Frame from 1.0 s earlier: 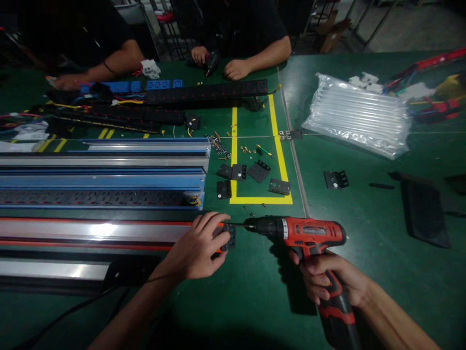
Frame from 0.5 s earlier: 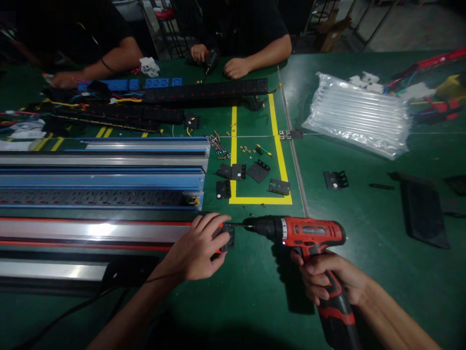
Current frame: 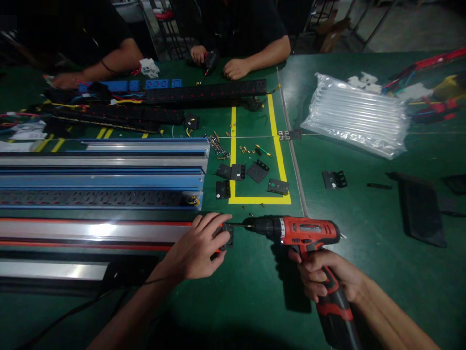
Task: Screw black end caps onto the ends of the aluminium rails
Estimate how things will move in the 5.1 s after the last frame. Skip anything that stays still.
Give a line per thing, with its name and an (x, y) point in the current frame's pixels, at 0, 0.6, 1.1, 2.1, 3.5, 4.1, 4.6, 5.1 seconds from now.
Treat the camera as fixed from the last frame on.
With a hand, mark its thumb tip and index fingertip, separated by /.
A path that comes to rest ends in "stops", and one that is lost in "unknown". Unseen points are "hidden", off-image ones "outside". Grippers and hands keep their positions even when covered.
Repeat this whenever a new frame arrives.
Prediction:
red and black cordless drill: (309, 238) (309, 240) (310, 243) (349, 261) (326, 272) stops
red-edged aluminium rail: (102, 233) (102, 233) (102, 233) (102, 233) (102, 233) (102, 233) outside outside
right hand: (308, 270)/(300, 262) (308, 270)/(298, 262) (308, 269)/(291, 259) (346, 294)/(330, 277) (310, 290)/(323, 307) (239, 296)/(256, 248) (195, 246)/(194, 221) (190, 244)/(194, 219)

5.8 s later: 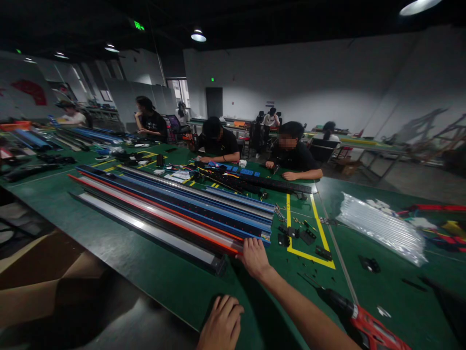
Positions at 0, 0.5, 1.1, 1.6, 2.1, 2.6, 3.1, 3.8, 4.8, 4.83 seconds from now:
red-edged aluminium rail: (146, 209) (139, 205) (138, 202) (140, 202) (147, 206) stops
right hand: (237, 256)/(244, 242) (221, 250)/(231, 239) (214, 249)/(224, 240) (205, 241)/(216, 236) (256, 243)/(263, 226) (259, 244)/(264, 229) (258, 250)/(263, 234) (262, 243)/(269, 235) (264, 247)/(263, 244) (264, 248)/(263, 244)

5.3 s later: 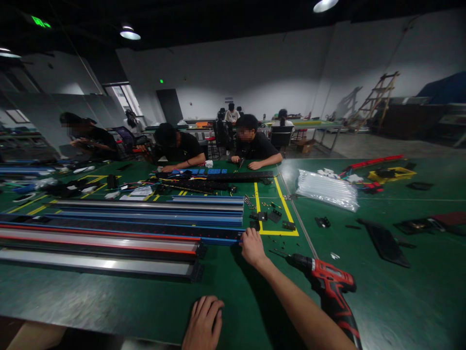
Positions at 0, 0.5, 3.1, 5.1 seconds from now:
blue rail with black sockets: (122, 229) (129, 230) (166, 233) (166, 233)
black end cap: (288, 226) (288, 226) (288, 226) (280, 234)
left hand: (218, 312)/(223, 307) (218, 312)/(223, 307) (234, 313)/(233, 301) (252, 305)/(254, 304)
right hand: (242, 242)/(242, 240) (249, 243)/(249, 241) (267, 293)/(268, 299) (283, 230)/(282, 234)

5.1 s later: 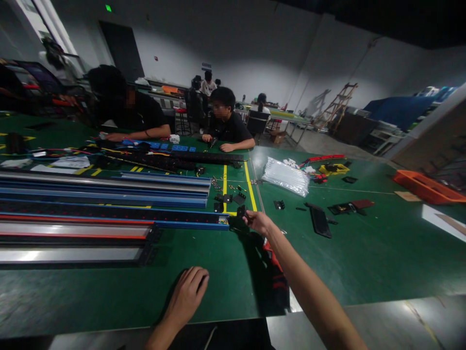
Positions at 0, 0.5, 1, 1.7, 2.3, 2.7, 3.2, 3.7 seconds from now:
black end cap: (242, 214) hidden hidden (233, 221) stops

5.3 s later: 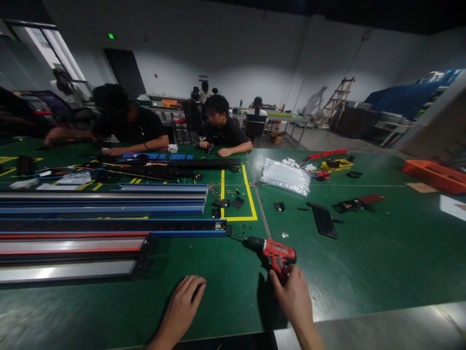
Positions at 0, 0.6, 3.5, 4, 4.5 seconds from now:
red and black cordless drill: (277, 256) (280, 267) hidden (282, 283) (282, 281)
left hand: (203, 288)/(206, 285) (205, 281)/(205, 280) (226, 258)/(225, 262) stops
right hand: (276, 271)/(284, 272) (279, 285)/(280, 286) unknown

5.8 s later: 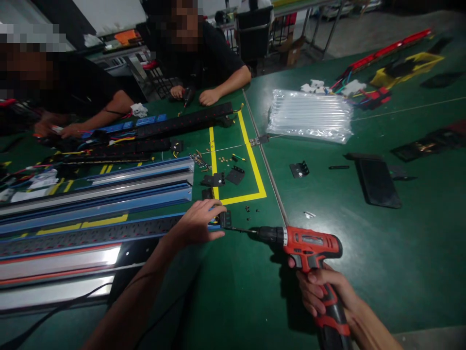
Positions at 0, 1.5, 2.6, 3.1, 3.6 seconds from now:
red and black cordless drill: (309, 250) (298, 238) (294, 229) stops
right hand: (307, 278)/(292, 264) (298, 267)/(281, 251) (299, 245)/(289, 244) stops

